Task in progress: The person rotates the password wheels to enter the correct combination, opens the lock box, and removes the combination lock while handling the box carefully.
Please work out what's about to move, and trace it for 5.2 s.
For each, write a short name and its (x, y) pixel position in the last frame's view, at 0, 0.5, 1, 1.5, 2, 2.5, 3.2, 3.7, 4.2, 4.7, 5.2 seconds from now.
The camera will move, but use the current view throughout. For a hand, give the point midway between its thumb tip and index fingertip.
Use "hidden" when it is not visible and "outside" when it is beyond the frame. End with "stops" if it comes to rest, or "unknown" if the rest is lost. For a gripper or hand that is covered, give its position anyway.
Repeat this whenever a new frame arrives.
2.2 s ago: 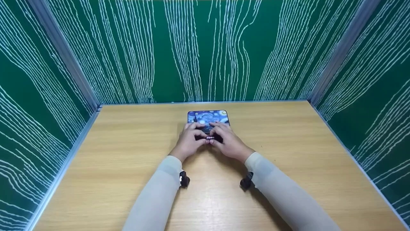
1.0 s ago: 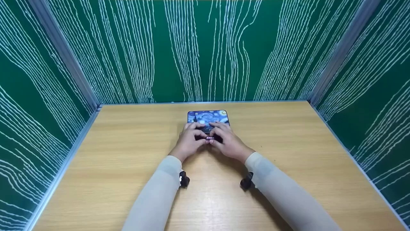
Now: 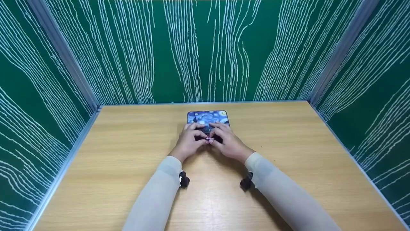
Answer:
small combination padlock: (209, 139) (210, 139) (210, 139) (210, 139) (210, 140) (210, 138) (209, 139) (208, 139) (208, 138) (211, 130) (223, 124)
left hand: (216, 138) (217, 138) (217, 139) (217, 139) (216, 139) (216, 139) (216, 138) (214, 138) (215, 136) (217, 128) (230, 121)
right hand: (218, 138) (218, 139) (222, 138) (222, 139) (221, 139) (221, 138) (220, 137) (220, 137) (220, 136) (221, 129) (232, 124)

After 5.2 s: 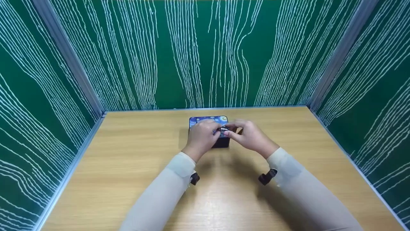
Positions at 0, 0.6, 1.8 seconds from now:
small combination padlock: (224, 130) (229, 137) (238, 149)
left hand: (230, 127) (236, 135) (243, 159)
right hand: (232, 129) (239, 137) (248, 149)

